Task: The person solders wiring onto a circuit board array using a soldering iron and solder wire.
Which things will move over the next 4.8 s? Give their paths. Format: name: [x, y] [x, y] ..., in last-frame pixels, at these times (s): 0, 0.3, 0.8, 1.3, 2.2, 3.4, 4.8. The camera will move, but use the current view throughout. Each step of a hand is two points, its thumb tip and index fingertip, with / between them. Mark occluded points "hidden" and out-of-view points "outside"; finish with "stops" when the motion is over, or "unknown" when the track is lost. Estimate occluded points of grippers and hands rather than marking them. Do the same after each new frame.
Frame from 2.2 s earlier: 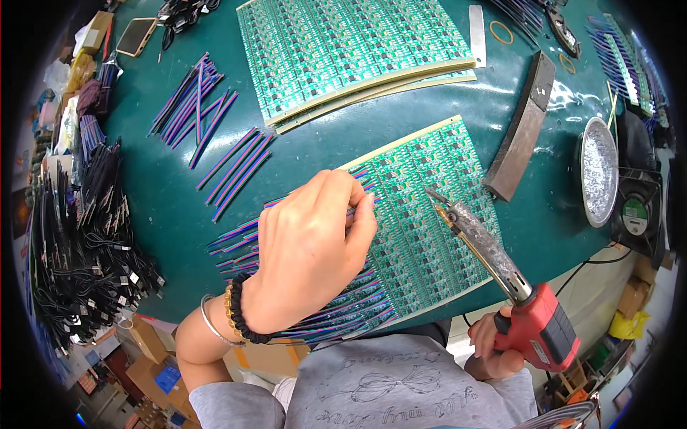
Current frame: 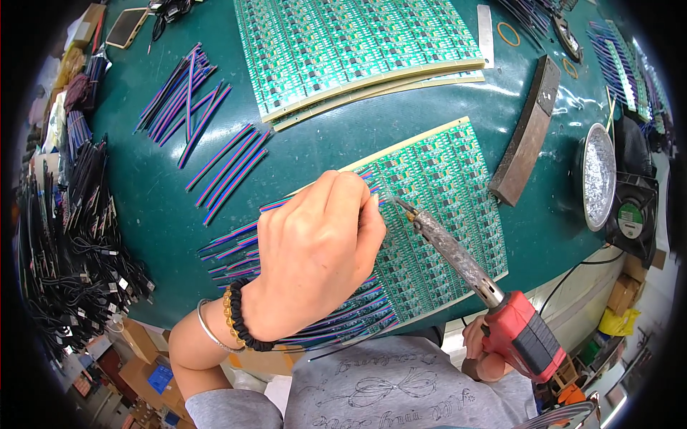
red soldering gun: [496, 299] [494, 296] [505, 282] [507, 291] [503, 304] [484, 305] [489, 300]
multicolored ribbon wire: [359, 209] [359, 208] [312, 210] [312, 210] hidden hidden hidden
multicolored ribbon wire: [234, 168] [234, 168] [254, 137] [292, 171] [358, 229] stops
left hand: [366, 202]/[353, 211] [365, 201]/[353, 209] [254, 152]/[243, 159] [247, 156]/[247, 154] [367, 217]/[357, 219] [369, 217]/[357, 222] [364, 213]/[355, 218]
right hand: [493, 370]/[476, 351] [487, 375]/[477, 353] [505, 357]/[493, 292] [497, 367]/[489, 294] [499, 380]/[477, 316] [482, 378]/[475, 354] [484, 379]/[475, 349]

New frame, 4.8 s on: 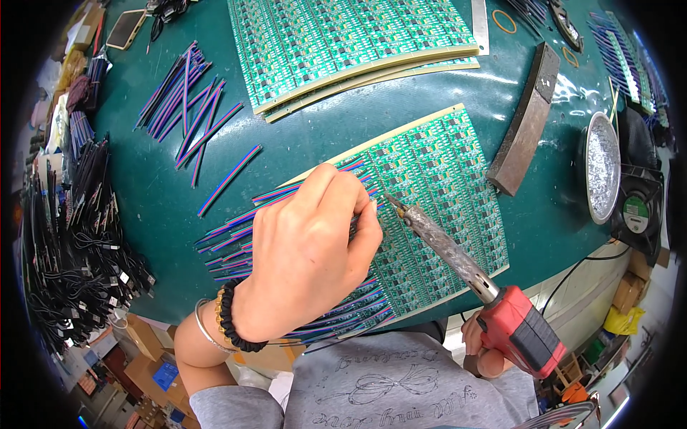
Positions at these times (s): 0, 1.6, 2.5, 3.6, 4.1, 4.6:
red soldering gun: [491, 295] [494, 295] [513, 288] [514, 297] stops
multicolored ribbon wire: [354, 219] [352, 219] [314, 208] hidden hidden hidden
left hand: [359, 204]/[350, 209] [362, 201]/[351, 207] [243, 163]/[235, 163] [241, 157]/[228, 165] [239, 162]/[233, 168] [239, 155]/[236, 157]
right hand: [484, 377]/[476, 346] [487, 376]/[478, 348] [502, 370]/[496, 290] [501, 374]/[493, 297] [501, 375]/[495, 298] [502, 371]/[476, 348]

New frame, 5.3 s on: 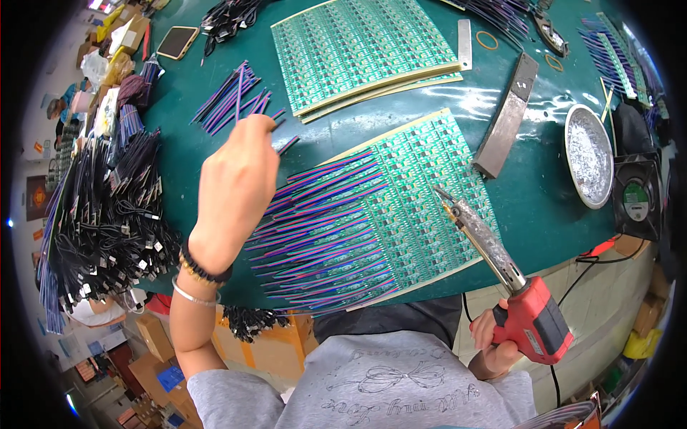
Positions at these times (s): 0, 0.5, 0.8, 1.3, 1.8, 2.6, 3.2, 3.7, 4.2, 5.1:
red soldering gun: [518, 285] [524, 292] [518, 295] [494, 291] [507, 302] [499, 293] [514, 281] [515, 295] [509, 307] [503, 313]
multicolored ribbon wire: [276, 127] [361, 212] [366, 214] [373, 216] [371, 217] [373, 215] [344, 211] hidden hidden hidden
multicolored ribbon wire: [287, 147] [287, 147] [287, 147] [287, 147] [287, 147] [287, 147] [291, 146] [393, 213] [375, 218] hidden
left hand: [275, 144]/[277, 138] [379, 202]/[366, 205] [379, 200]/[366, 206] [382, 202]/[369, 207] [374, 202]/[365, 206] [380, 199]/[369, 206] [287, 153]/[283, 148] [384, 215]/[377, 215] [386, 211]/[376, 213] unknown
right hand: [504, 362]/[501, 288] [514, 372]/[510, 294] [505, 390]/[491, 304] [489, 375]/[477, 340] [480, 389]/[478, 350] [474, 359]/[477, 344] [502, 358]/[506, 289] [501, 379]/[495, 300] [484, 374]/[479, 350] [482, 381]/[478, 360]

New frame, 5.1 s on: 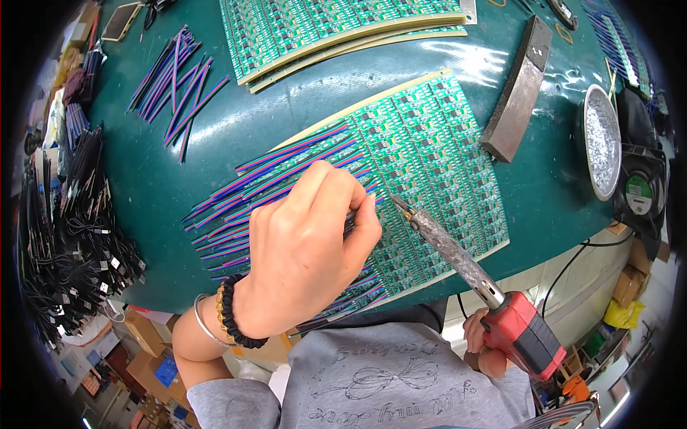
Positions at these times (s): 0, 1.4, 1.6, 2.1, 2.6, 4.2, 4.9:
red soldering gun: [496, 299] [606, 202] [607, 223] [547, 279] [513, 302] [488, 301] [491, 306]
multicolored ribbon wire: [196, 110] [196, 110] [196, 110] [207, 94] [350, 226] [359, 221] [353, 223]
right hand: [478, 374]/[471, 347] [579, 251]/[586, 226] [578, 288]/[584, 241] [518, 355]/[528, 274] [484, 375]/[486, 315] [458, 378]/[469, 340] [465, 380]/[473, 332]

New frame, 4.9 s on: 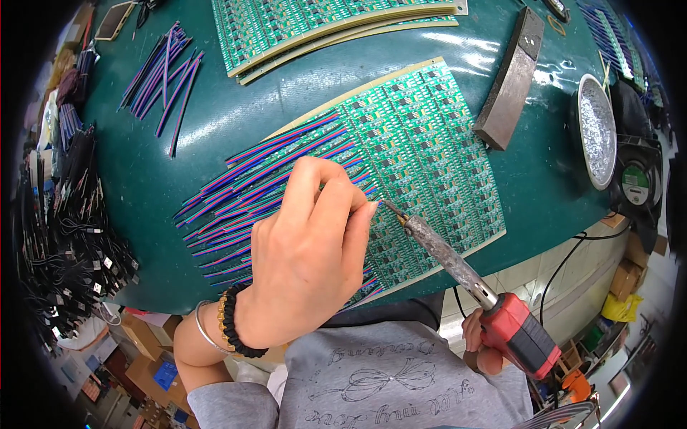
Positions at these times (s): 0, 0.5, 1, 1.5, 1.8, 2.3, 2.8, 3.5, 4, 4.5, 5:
red soldering gun: [491, 302] [492, 302] [495, 303] [498, 302] [493, 300] [494, 302] [503, 291] [515, 280] [524, 293] [517, 303] [491, 298]
multicolored ribbon wire: [352, 213] [357, 213] [352, 216] [350, 217] [350, 218] [352, 219] [341, 224] hidden hidden hidden hidden
multicolored ribbon wire: [182, 110] [182, 110] [182, 110] [182, 110] [182, 110] [182, 110] [182, 110] [198, 57] [355, 240] [356, 233] [361, 233]
left hand: [364, 207]/[351, 208] [369, 207]/[357, 208] [366, 206]/[355, 209] [363, 206]/[355, 207] [363, 206]/[356, 205] [363, 207]/[356, 207] [363, 204]/[353, 205] [195, 81]/[190, 87] [368, 223]/[360, 230] [369, 217]/[357, 224] [370, 218]/[359, 225]
right hand: [465, 378]/[472, 328] [464, 379]/[466, 339] [467, 380]/[465, 342] [472, 383]/[467, 343] [465, 378]/[467, 340] [466, 377]/[471, 344] [484, 370]/[476, 322] [504, 359]/[492, 280] [511, 374]/[498, 297] [502, 382]/[485, 306] [469, 376]/[469, 343]

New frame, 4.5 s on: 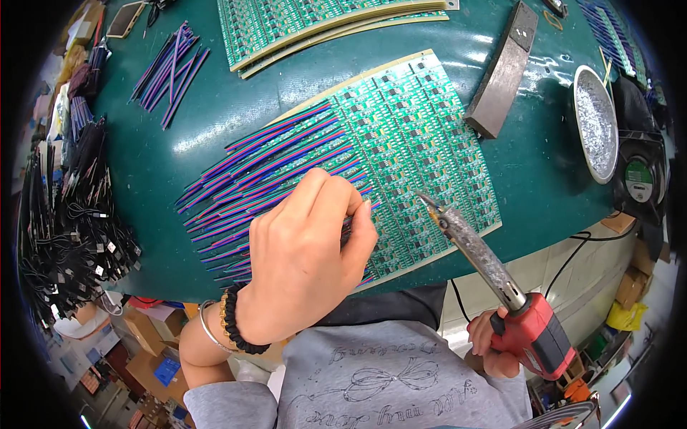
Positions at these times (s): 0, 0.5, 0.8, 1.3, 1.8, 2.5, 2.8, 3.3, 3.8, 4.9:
red soldering gun: [516, 302] [491, 297] [490, 306] [488, 301] [494, 298] [503, 286] [551, 257] [525, 233] [502, 294] [494, 301]
multicolored ribbon wire: [186, 88] [186, 88] [186, 88] [186, 88] [186, 88] [186, 88] [186, 88] [211, 47] [211, 73] [365, 224]
left hand: [361, 208]/[348, 214] [363, 209]/[350, 214] [361, 209]/[347, 215] [361, 208]/[349, 215] [362, 207]/[348, 214] [363, 201]/[348, 211] [314, 163]/[299, 167] [212, 53]/[204, 58] [209, 86]/[204, 80] [369, 219]/[358, 224]
right hand: [500, 384]/[484, 305] [466, 378]/[468, 343] [484, 373]/[473, 353] [490, 377]/[473, 351] [477, 383]/[471, 345] [468, 368]/[473, 331] [507, 311]/[549, 285] [520, 305]/[558, 283] [466, 361]/[513, 306] [473, 380]/[470, 340]

